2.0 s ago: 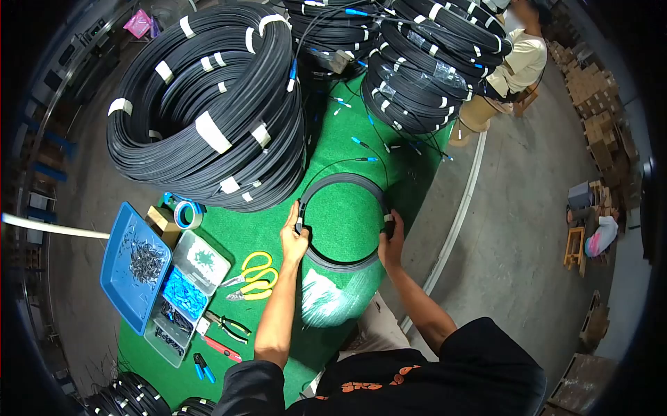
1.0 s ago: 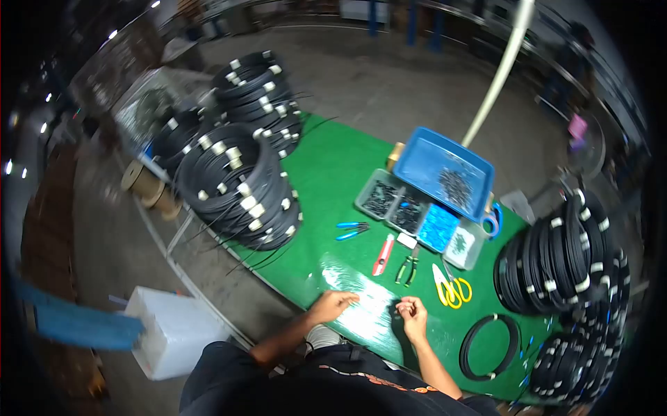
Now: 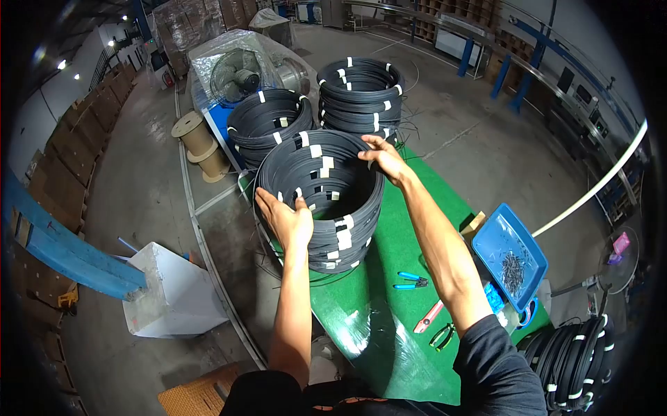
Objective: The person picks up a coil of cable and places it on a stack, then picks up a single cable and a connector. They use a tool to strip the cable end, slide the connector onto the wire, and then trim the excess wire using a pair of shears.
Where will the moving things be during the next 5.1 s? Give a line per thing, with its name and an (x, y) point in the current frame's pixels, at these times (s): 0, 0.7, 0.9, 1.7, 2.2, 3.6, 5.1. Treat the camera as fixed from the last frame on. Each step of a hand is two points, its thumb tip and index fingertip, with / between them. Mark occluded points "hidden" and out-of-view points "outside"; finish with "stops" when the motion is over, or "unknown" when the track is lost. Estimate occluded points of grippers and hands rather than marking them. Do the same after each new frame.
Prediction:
large black cable coil with white tape bands: (318, 179) (453, 261) (475, 333) (428, 349) (427, 346) (430, 346) (430, 334)
left hand: (298, 197)/(256, 190) (394, 271)/(411, 212) (444, 317)/(476, 292) (412, 321)/(430, 326) (420, 320)/(433, 319) (414, 320)/(419, 305) (447, 248)/(453, 252)
right hand: (360, 156)/(361, 137) (504, 249)/(510, 229) (506, 342)/(523, 322) (442, 369)/(459, 361) (457, 354)/(463, 353) (488, 322)/(486, 321) (477, 279)/(477, 274)

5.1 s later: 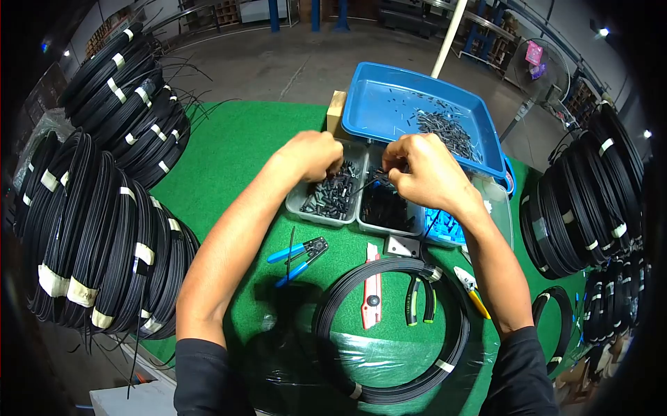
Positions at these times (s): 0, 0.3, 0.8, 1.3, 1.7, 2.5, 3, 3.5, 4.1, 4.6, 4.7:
large black cable coil with white tape bands: (393, 331) (392, 330) (394, 330) (402, 344) (402, 346) (388, 332) (391, 328) stops
left hand: (315, 168)/(331, 169) (306, 171)/(317, 173) (307, 195)/(314, 193) (352, 210)/(356, 196) (307, 182)/(323, 178) (332, 172)/(333, 168) (312, 176)/(317, 173) (307, 193)/(315, 190) (311, 194)/(316, 192) (311, 176)/(320, 175) (313, 179)/(319, 176)
right hand: (403, 173)/(395, 166) (394, 171)/(389, 164) (394, 174)/(387, 166) (460, 218)/(459, 212) (438, 197)/(431, 189) (398, 162)/(393, 154) (394, 171)/(387, 161) stops

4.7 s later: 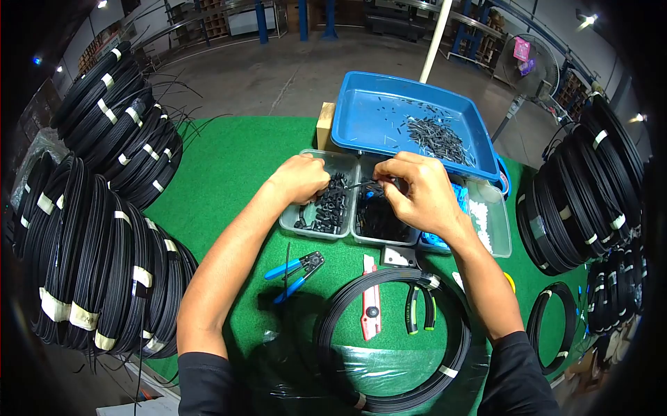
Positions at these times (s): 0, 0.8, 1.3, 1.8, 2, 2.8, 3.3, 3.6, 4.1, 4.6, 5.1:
large black cable coil with white tape bands: (393, 340) (401, 355) (404, 361) (410, 373) (410, 374) (413, 376) (414, 377) (422, 379) (431, 385) (429, 393) (418, 401)
small black connector boot: hidden hidden (420, 274) (428, 276) (429, 277) (430, 285) (433, 293) (444, 300) (464, 320) (453, 295) hidden
left hand: (306, 193)/(311, 190) (348, 221)/(354, 205) (412, 281)/(418, 268) (424, 287)/(422, 267) (423, 288)/(423, 270) (424, 294)/(423, 276) (427, 300)/(428, 290) (435, 309)/(436, 293) (455, 328)/(457, 312) (469, 376)/(451, 347) (464, 331)/(457, 335)
right hand: (389, 183)/(382, 174) (468, 231)/(467, 223) (499, 274)/(497, 266) (496, 288)/(493, 279) (493, 291)/(490, 282) (491, 295)/(489, 288) (490, 300)/(487, 295) (481, 307)/(481, 301) (477, 327)/(478, 316) (458, 298)/(463, 291) (484, 264)/(485, 249)

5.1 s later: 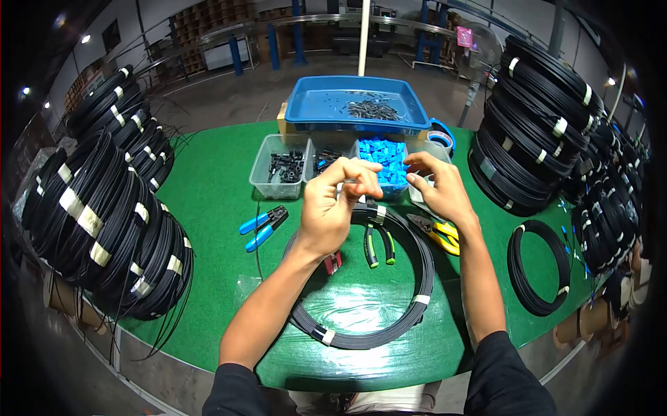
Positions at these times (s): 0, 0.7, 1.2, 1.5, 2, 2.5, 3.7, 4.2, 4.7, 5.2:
large black cable coil with white tape bands: (360, 277) (319, 272) (301, 261) (306, 264) (365, 283) (377, 277) stops
blue-handled cable stripper: (265, 226) (265, 226) (253, 228) (265, 211) (400, 134) (445, 144) (450, 150) (484, 163) stops
left hand: (366, 177)/(368, 190) (351, 257)/(349, 273) (326, 250)/(325, 262) (330, 245)/(338, 249) (363, 177)/(368, 177) (372, 196)/(374, 202) (383, 209)/(382, 206) (395, 223)/(398, 215) (392, 222)/(397, 214) (395, 227)/(398, 217)
right hand: (411, 175)/(409, 163) (286, 208)/(272, 192) (271, 231)/(249, 215) (285, 216)/(265, 197) (398, 152)/(413, 130) (449, 136)/(438, 137) (461, 154)/(454, 110) (510, 161)/(492, 110) (503, 166)/(490, 113) (503, 165)/(489, 113)

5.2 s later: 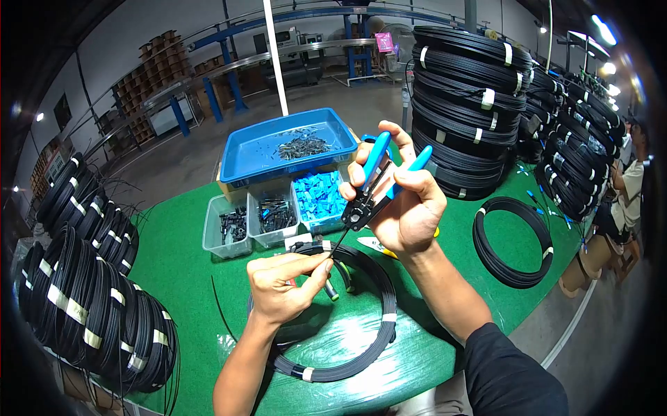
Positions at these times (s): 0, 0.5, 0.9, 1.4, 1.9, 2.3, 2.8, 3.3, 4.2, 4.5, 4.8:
large black cable coil with white tape bands: (324, 311) (323, 310) (326, 310) (327, 309) (327, 309) (326, 311) (307, 321) (271, 323) (300, 326) (320, 323) (321, 319)
blue-handled cable stripper: (380, 182) (386, 199) (388, 205) (388, 205) (389, 204) (451, 157) (363, 181) (207, 279) (219, 294) stops
left hand: (326, 263)/(326, 253) (342, 279)/(342, 274) (344, 285)/(345, 282) (345, 286)/(345, 284) (342, 280)/(342, 278) (315, 269)/(314, 269) (346, 311)/(341, 307) (276, 328)/(275, 322) (280, 267)/(287, 266) (277, 242)/(284, 245) (280, 253)/(282, 254)
right hand: (407, 173)/(383, 123) (403, 177)/(381, 142) (392, 155)/(376, 151) (390, 157)/(377, 155) (391, 154)/(374, 161) (473, 134)/(460, 127) (375, 200)/(358, 121) (233, 282)/(205, 267) (306, 174)/(297, 161) (350, 190)/(343, 182) (334, 210)/(331, 207)

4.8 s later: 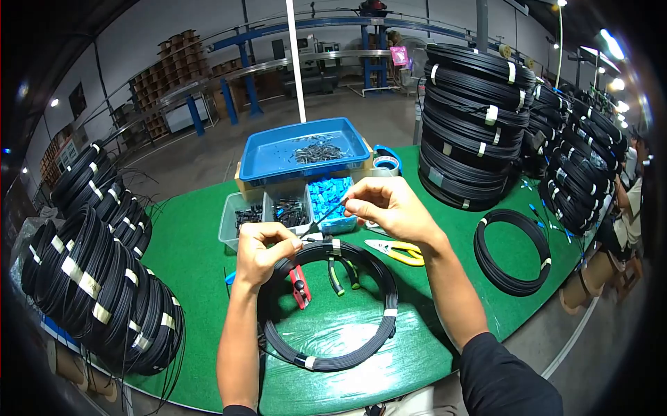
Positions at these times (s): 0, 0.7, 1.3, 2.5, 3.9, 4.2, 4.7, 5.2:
left hand: (296, 242)/(297, 244) (311, 243)/(313, 239) (312, 244)/(315, 237) (318, 245)/(319, 239) (333, 255)/(335, 245) (335, 254)/(336, 242) (337, 254)/(337, 243) (307, 238)/(308, 238)
right hand: (347, 207)/(344, 205) (356, 194)/(361, 191) (349, 199)/(355, 198) (353, 220)/(354, 227) (374, 225)/(375, 218) (374, 223)/(376, 217) (380, 218)/(381, 215) (452, 172)/(451, 170)

